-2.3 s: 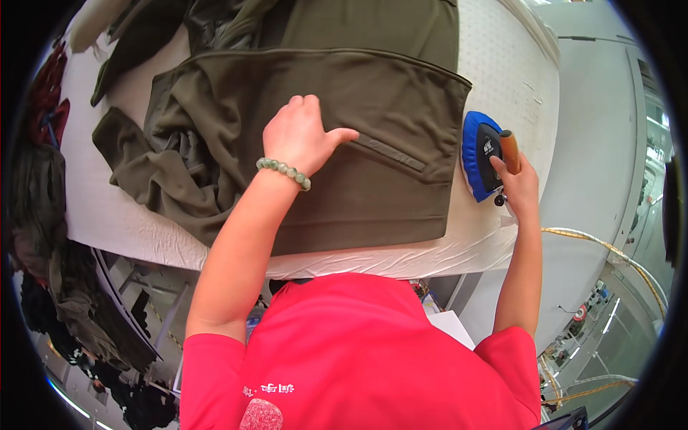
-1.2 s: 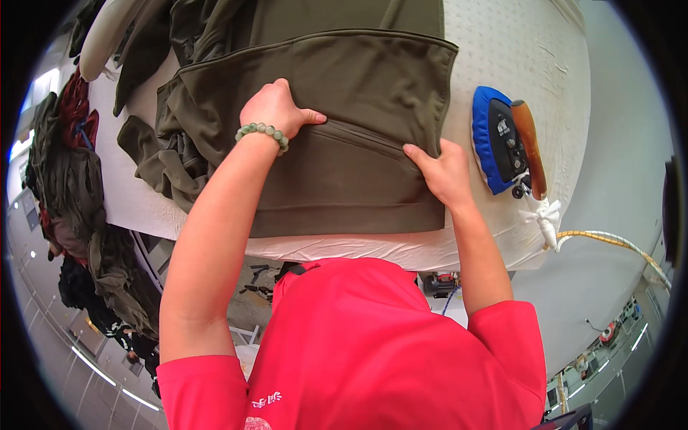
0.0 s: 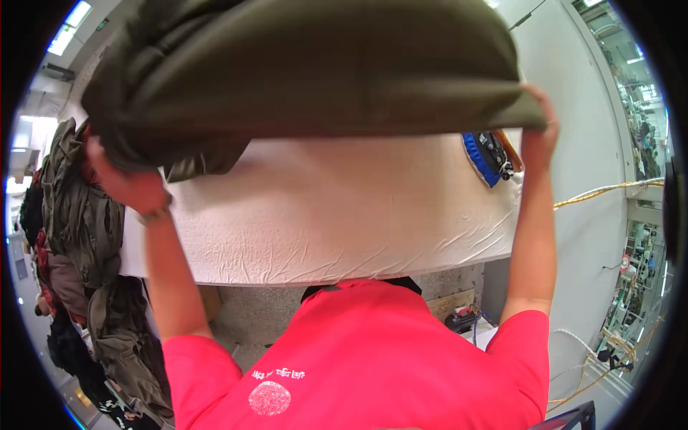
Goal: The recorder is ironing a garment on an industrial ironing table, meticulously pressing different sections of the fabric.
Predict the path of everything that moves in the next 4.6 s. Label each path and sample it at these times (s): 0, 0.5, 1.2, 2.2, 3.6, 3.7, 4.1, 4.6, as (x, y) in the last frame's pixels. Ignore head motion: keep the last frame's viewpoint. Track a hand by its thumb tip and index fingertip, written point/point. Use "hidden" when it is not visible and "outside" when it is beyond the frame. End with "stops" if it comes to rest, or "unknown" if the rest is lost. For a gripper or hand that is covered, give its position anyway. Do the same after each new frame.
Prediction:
olive green jacket: (312, 70) (329, 141) (315, 155) (336, 163) (316, 161) (312, 164) (299, 171) (302, 165)
blue steam iron with wooden handle: (489, 156) (489, 156) (489, 156) (489, 156) (430, 222) (389, 228) (258, 249) (376, 232)
left hand: (133, 137)/(121, 130) (254, 200)/(230, 194) (181, 225)/(193, 229) (384, 248)/(386, 216) (216, 247)/(220, 255) (218, 246)/(223, 256) (222, 246)/(223, 253) (233, 249)/(227, 260)
right hand: (525, 106)/(520, 93) (453, 201)/(451, 205) (475, 167)/(477, 182) (459, 196)/(464, 209) (432, 226)/(439, 209) (394, 235)/(399, 217) (266, 265)/(268, 255) (381, 236)/(393, 223)

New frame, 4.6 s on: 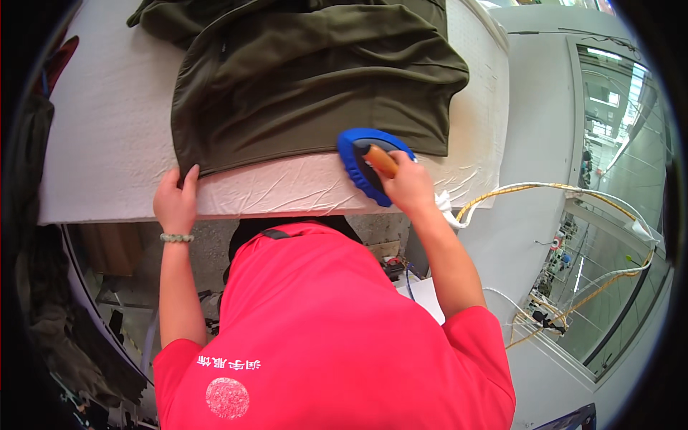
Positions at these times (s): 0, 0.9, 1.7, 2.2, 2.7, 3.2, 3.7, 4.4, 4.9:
olive green jacket: (312, 75) (338, 79) (337, 76) (355, 43) (332, 44) (337, 33) (383, 30) (311, 89) (399, 174)
blue steam iron with wooden handle: (376, 164) (475, 158) stops
left hand: (197, 167)/(184, 182) (190, 150)/(181, 174) (177, 156)/(159, 159) (167, 61)/(160, 73) (155, 68)/(163, 72) (180, 55)/(175, 58) outside (159, 204)/(172, 189) (121, 339)/(126, 264)
right hand: (381, 168)/(393, 159) (443, 150)/(440, 156) (442, 146)/(443, 152) (452, 88)/(449, 92) (453, 89)/(443, 91) (456, 96)/(450, 97) (443, 115)/(436, 114) (393, 70)/(393, 75) (521, 251)/(518, 233)

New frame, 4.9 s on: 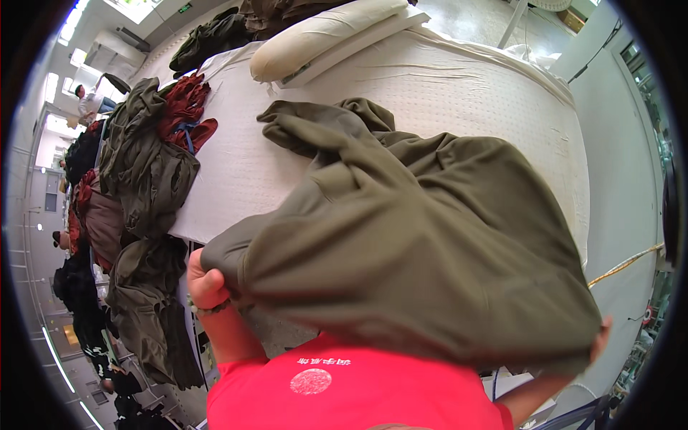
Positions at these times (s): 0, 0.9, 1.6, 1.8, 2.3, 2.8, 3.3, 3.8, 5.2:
olive green jacket: (409, 236) (410, 115) (403, 164) (401, 164) (406, 165) (418, 159) (409, 163) stops
left hand: (212, 272)/(232, 249) (279, 139)/(278, 145) (378, 253)/(402, 231) (409, 253)/(428, 245) (391, 131)/(388, 109) (385, 109)/(387, 96) (502, 160)/(495, 153) (480, 163)/(474, 139) (459, 182)/(463, 154)
right hand: (593, 321)/(593, 300) (522, 170)/(524, 175) (501, 235)/(506, 239) (499, 234)/(506, 239) (492, 157)/(493, 163) (498, 145)/(500, 145) (506, 153)/(503, 153) (493, 122)/(472, 122) (469, 166)/(474, 145)

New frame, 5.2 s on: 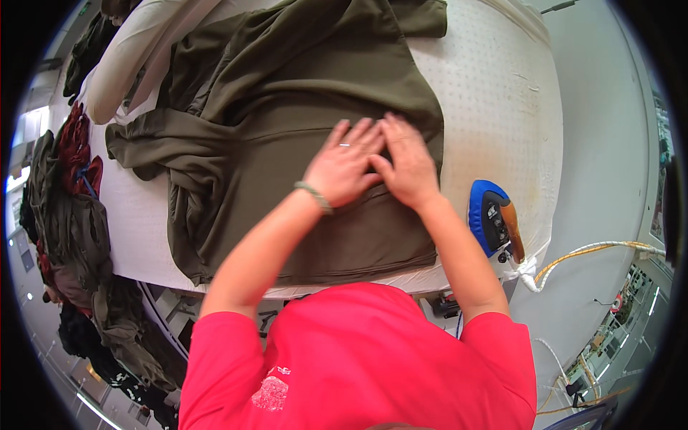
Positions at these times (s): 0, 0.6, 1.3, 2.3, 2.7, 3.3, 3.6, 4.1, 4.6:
olive green jacket: (301, 140) (296, 150) (304, 161) stops
blue steam iron with wooden handle: (493, 219) (493, 219) (493, 219) (493, 219) (490, 219) (495, 222) (495, 215) (480, 206) (487, 211)
left hand: (370, 171)/(374, 131) (243, 139)/(246, 133) (297, 158)/(304, 147) (309, 210)/(299, 173) (396, 167)/(410, 129) (423, 234)/(431, 222) (476, 398)/(527, 414) (444, 411)/outside (398, 288)/(396, 242)
right hand: (382, 153)/(389, 122) (331, 169)/(334, 134) (390, 165)/(400, 139) (418, 202)/(432, 172) (499, 228)/(520, 209) (504, 222)/(513, 210) (507, 213)/(515, 201) (500, 213)/(508, 199) (497, 215)/(501, 202)

